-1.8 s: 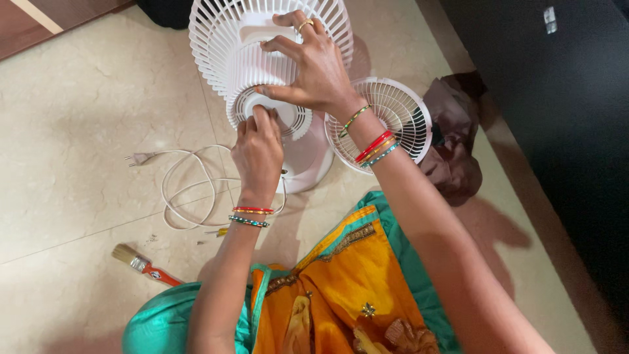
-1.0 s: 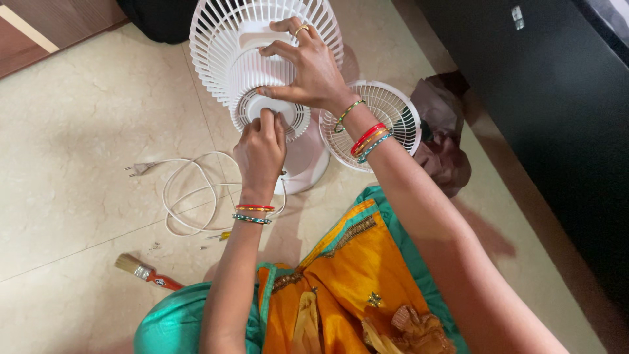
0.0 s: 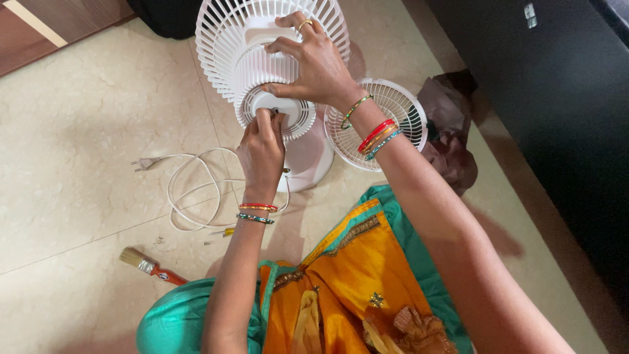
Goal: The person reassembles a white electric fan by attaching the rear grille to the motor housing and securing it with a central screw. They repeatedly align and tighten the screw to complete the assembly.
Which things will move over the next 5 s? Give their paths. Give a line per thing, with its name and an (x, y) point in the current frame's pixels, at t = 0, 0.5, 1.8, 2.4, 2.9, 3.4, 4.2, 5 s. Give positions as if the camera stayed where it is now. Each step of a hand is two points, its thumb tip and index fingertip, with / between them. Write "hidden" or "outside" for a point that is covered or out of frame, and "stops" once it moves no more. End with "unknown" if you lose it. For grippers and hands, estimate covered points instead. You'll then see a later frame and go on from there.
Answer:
right hand: (269, 89)/(273, 52) (266, 88)/(272, 51) (266, 90)/(272, 51) (266, 90)/(272, 53) (300, 121)/(272, 62) (298, 140)/(284, 83) (285, 140)/(320, 106) (284, 140)/(319, 99)

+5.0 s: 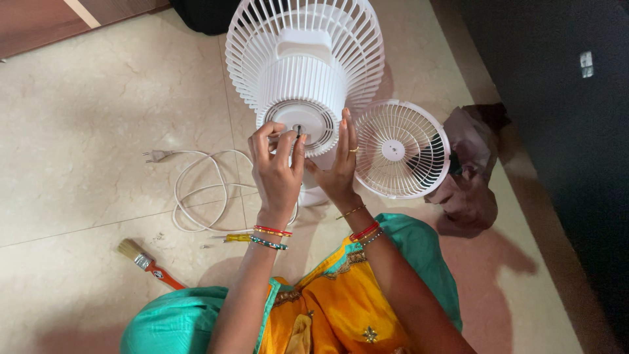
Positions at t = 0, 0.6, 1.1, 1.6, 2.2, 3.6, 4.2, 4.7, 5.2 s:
left hand: (304, 139)/(296, 134) (305, 144)/(299, 136) (305, 145)/(299, 140) (303, 141)/(299, 138) (304, 137)/(299, 132) (311, 140)/(297, 148) stops
right hand: (300, 154)/(343, 120) (303, 151)/(323, 103) (302, 150)/(326, 104) unknown

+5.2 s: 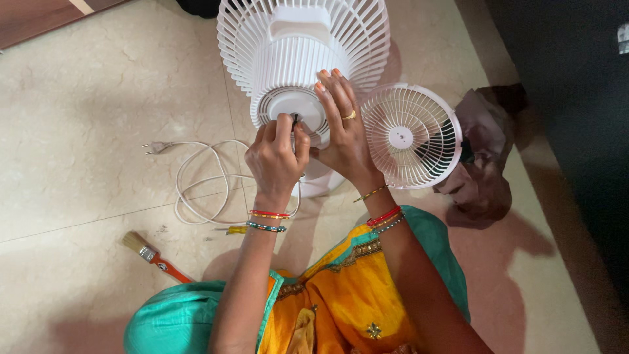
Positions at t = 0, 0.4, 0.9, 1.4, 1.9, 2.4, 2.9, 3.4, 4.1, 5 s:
left hand: (299, 124)/(291, 130) (307, 127)/(291, 129) (308, 128)/(292, 129) (303, 123)/(293, 126) (299, 127)/(298, 120) (302, 128)/(301, 120) (306, 127)/(298, 118) (307, 129)/(297, 124) (298, 120)/(285, 129) (301, 118)/(297, 118)

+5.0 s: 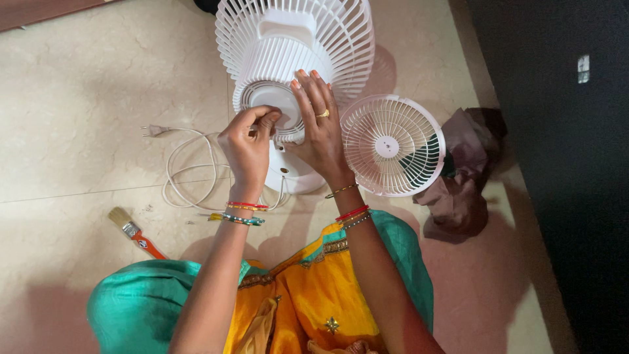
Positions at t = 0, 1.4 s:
left hand: (277, 110)/(274, 109) (281, 113)/(273, 124)
right hand: (282, 141)/(294, 84) (278, 127)/(296, 84)

